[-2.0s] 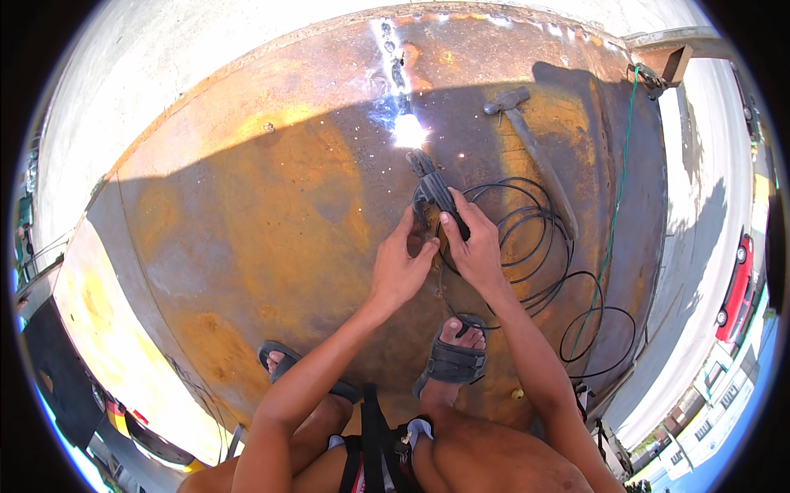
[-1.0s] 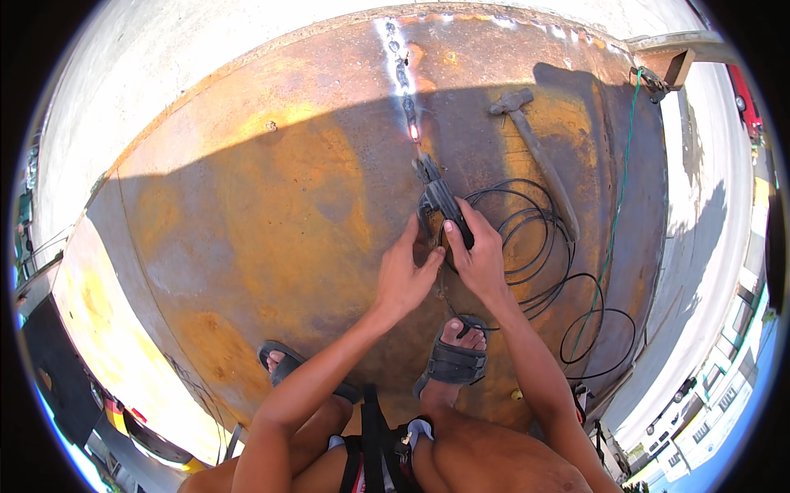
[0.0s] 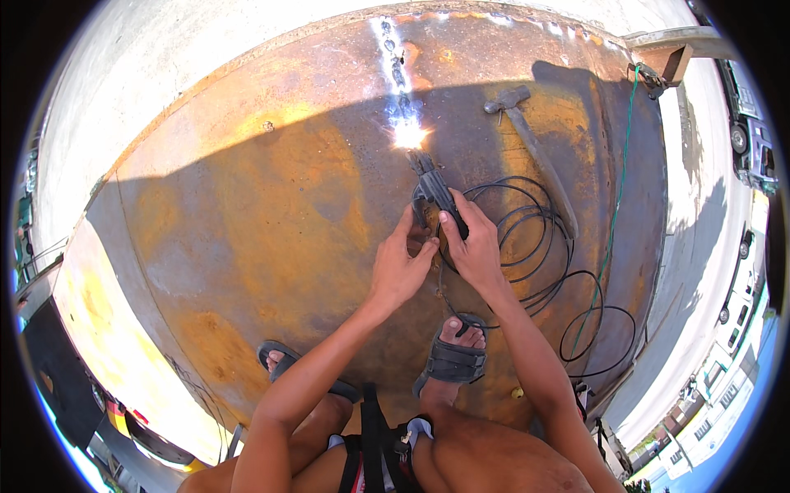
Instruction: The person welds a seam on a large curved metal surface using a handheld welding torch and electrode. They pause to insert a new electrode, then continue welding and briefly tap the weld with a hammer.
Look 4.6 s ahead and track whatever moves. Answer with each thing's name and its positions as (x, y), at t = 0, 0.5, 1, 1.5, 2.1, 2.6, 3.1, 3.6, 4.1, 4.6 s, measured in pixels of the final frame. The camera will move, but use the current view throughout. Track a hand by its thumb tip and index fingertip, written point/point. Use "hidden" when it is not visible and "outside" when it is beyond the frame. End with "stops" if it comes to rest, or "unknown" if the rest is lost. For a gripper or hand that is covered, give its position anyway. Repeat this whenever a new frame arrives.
black electrode holder: (436, 192) (437, 194) (441, 203) (435, 228) (445, 235) (458, 215) (450, 192) (412, 200) (433, 192) (431, 193)
short electrode stub: hidden hidden (417, 153) (412, 175) hidden hidden hidden hidden hidden hidden
left hand: (433, 241)/(411, 202) (435, 240)/(411, 204) (440, 254)/(414, 217) (435, 255)/(420, 238) (467, 255)/(432, 226) (365, 315)/(364, 267) (410, 255)/(402, 221) (412, 240)/(386, 207) (428, 240)/(402, 204) (427, 237)/(403, 196)
right hand: (444, 213)/(451, 190) (444, 214)/(453, 190) (450, 227)/(457, 201) (443, 256)/(453, 225) (453, 268)/(466, 233) (477, 244)/(479, 206) (463, 226)/(467, 203) (413, 230)/(433, 203) (438, 219)/(452, 193) (435, 217)/(449, 191)

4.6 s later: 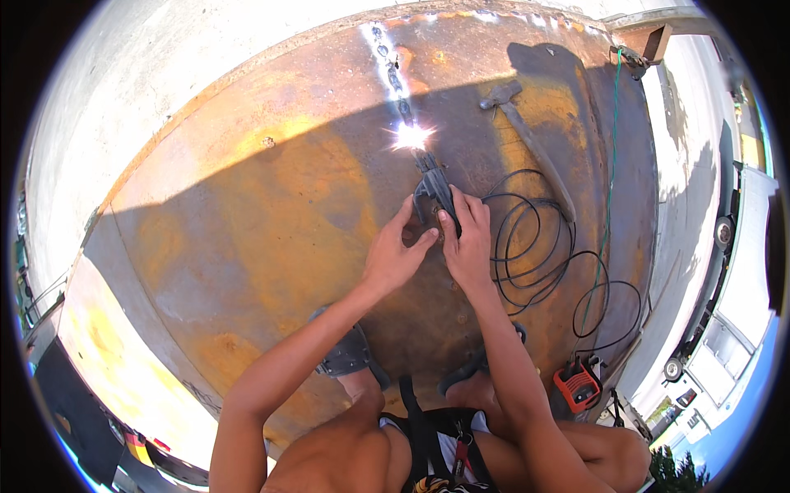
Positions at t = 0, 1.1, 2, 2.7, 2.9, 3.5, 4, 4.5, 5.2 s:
black electrode holder: (436, 191) (482, 196) (571, 276) (590, 294) (622, 279) (623, 249) (630, 249) (626, 257) (596, 257)
coiled black welding cable: (528, 244) (528, 244) (528, 244) (535, 260) (536, 256) (531, 257) (542, 286) (548, 286) (563, 291)
short electrode stub: hidden (464, 137) (551, 252) (600, 235) (611, 231) (636, 221) (636, 218) (632, 223) (588, 225)
left hand: (437, 233)/(408, 196) (472, 249)/(448, 200) (469, 355)/(469, 334) (537, 330)/(522, 306) (560, 344)/(546, 323) (587, 338)/(570, 321) (552, 325)/(533, 311) (551, 311)/(532, 301) (549, 260)/(545, 270)
right hand: (443, 214)/(453, 187) (487, 221)/(499, 191) (569, 308)/(579, 290) (584, 298)/(587, 295) (637, 267)/(634, 271) (614, 258)/(618, 259) (623, 261)/(625, 260) (619, 265)/(624, 262) (595, 279)/(616, 257)

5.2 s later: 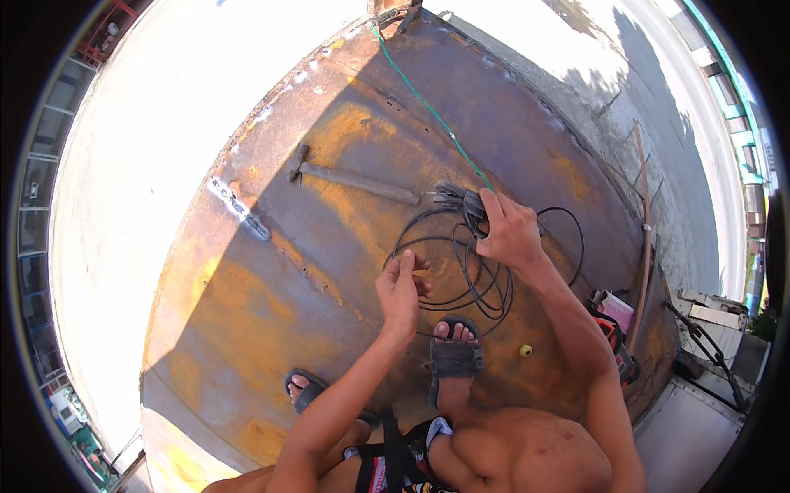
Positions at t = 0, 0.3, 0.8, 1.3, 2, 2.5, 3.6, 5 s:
black electrode holder: (472, 210) (494, 203) (501, 183) (477, 183) (497, 197) (444, 234) (424, 225) (401, 229)
wooden-handled hammer: (353, 180) (353, 180) (359, 161) (355, 223) (362, 216) (362, 217) (342, 225) (342, 225)
short electrode stub: (430, 192) (454, 179) hidden hidden hidden hidden hidden (414, 196)
left hand: (408, 251)/(421, 259) (385, 181)/(374, 202) (389, 152)/(382, 174) (370, 226)/(365, 227) (375, 239)/(355, 222) (373, 247)/(362, 230) (454, 287)/(441, 270) (247, 334)/(261, 334)
right hand: (486, 229)/(482, 194) (504, 223)/(504, 186) (507, 206)/(510, 171) (490, 204)/(488, 172) (478, 216)/(500, 207) (416, 271)/(462, 225) (594, 295)/(596, 287) (423, 234)/(435, 233)

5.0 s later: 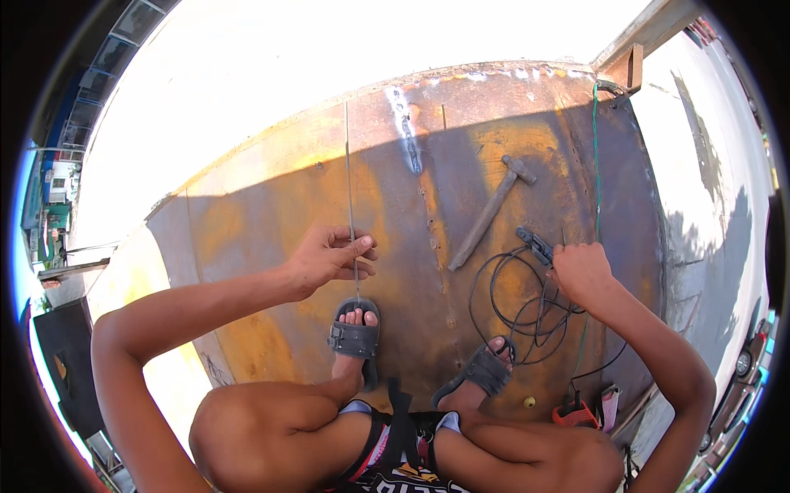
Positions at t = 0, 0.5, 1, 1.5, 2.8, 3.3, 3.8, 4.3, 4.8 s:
black electrode holder: (543, 250) (553, 257) (542, 261) (526, 262) (506, 273) (498, 273) (489, 273) (495, 285) (600, 273)
long welding electrode: (351, 197) (337, 212) (323, 220) (341, 227) (385, 225) (380, 225) (383, 230) (397, 233) (560, 139)
coiled black welding cable: (521, 302) (521, 302) (521, 302) (521, 302) (509, 294) (509, 294) (507, 291) (513, 294) (521, 288)
left hand: (370, 237)/(374, 246) (375, 234)/(384, 238) (356, 222)/(356, 217) (367, 225)/(375, 221) (411, 226)/(416, 223) (416, 233)/(419, 229) (404, 228)/(412, 231) (412, 234)/(421, 240) (438, 251)/(438, 244)
right hand: (555, 266)/(560, 271) (552, 255)/(564, 255) (533, 284)/(555, 257) (510, 278)/(530, 250) (481, 272)/(496, 284) (473, 277)/(492, 287) (467, 293)/(490, 272) (484, 309)/(500, 274) (588, 287)/(589, 254)

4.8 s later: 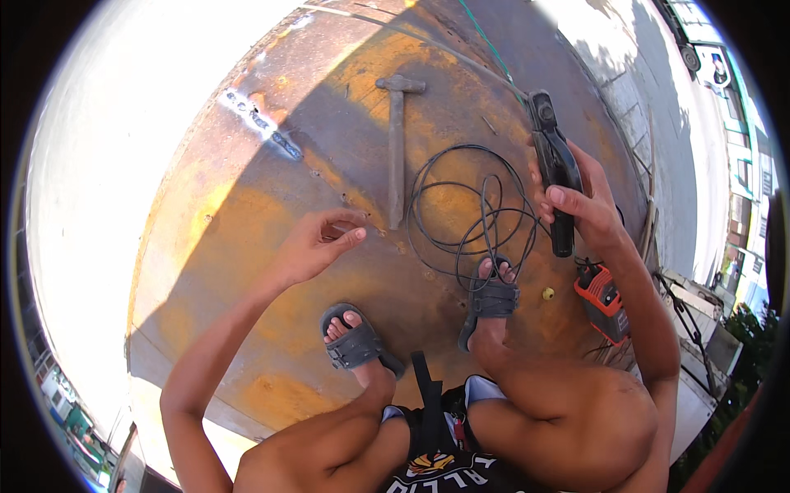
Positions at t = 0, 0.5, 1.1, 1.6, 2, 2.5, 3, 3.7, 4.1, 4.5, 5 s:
black electrode holder: (555, 166) (700, 254) (671, 164) (595, 179) (609, 248) (486, 239) (423, 275) (713, 274) (713, 258) (657, 228) (580, 257)
wooden-handled hammer: (396, 145) (398, 154) (499, 225) (511, 266) stops
long welding electrode: (420, 37) (551, 39) (651, 70) (485, 112) (496, 206) (363, 194) (301, 237) (578, 147) (663, 131) (703, 127) (584, 142)
coiled black welding cable: (472, 216) (531, 218) (575, 224) (596, 290) (607, 328) (574, 292) (567, 297) (605, 412) (557, 248) (537, 241) (578, 327)
left hand: (365, 233)/(361, 221) (410, 179)/(375, 170) (499, 244)/(470, 235) (466, 289)/(451, 270) (463, 312)/(434, 287) (436, 267)/(406, 236) (477, 276)/(472, 241) (583, 211)/(566, 153) (567, 182)/(554, 181) (518, 145)/(505, 141) (604, 262)/(592, 219)
right hand: (551, 194)/(527, 144) (696, 261)/(695, 211) (673, 173)/(656, 141) (579, 231)/(581, 133) (587, 313)/(596, 216) (469, 285)/(473, 218) (428, 318)/(425, 239) (740, 230)/(703, 214) (732, 249)/(718, 174) (651, 237)/(659, 192) (581, 295)/(609, 230)

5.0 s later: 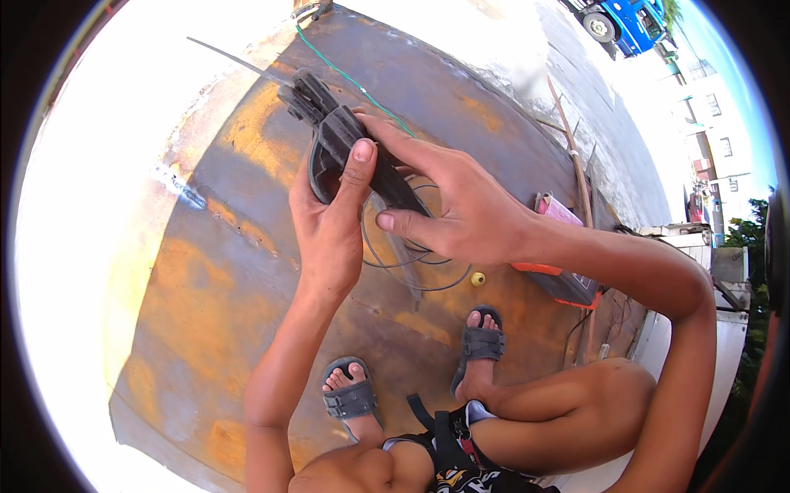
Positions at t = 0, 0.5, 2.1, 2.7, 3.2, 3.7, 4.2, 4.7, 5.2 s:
black electrode holder: (352, 154) (295, 239) (466, 221) (555, 52) (319, 216) (303, 255) (302, 260) (298, 261) (294, 259)
long welding electrode: (237, 59) (187, 108) (390, 101) (290, 138) (212, 183) (222, 213) (226, 223) stops
coiled black welding cable: (413, 240) (404, 228) (412, 210) (426, 216) (371, 223) (340, 229) stops
left hand: (360, 137)/(365, 124) (318, 241)/(299, 202) (463, 228)/(451, 186) (433, 317)/(439, 305) (354, 267)/(344, 252) (314, 262)/(286, 245) (316, 271)/(291, 253) (311, 273)/(287, 256) (306, 270)/(285, 254)
right hand: (384, 196)/(375, 118) (473, 187)/(478, 200) (468, 230)/(469, 221) (538, 10)/(518, 22) (322, 243)/(321, 185) (302, 304)/(300, 227) (308, 302)/(298, 229) (299, 306)/(300, 234) (299, 301)/(291, 230)

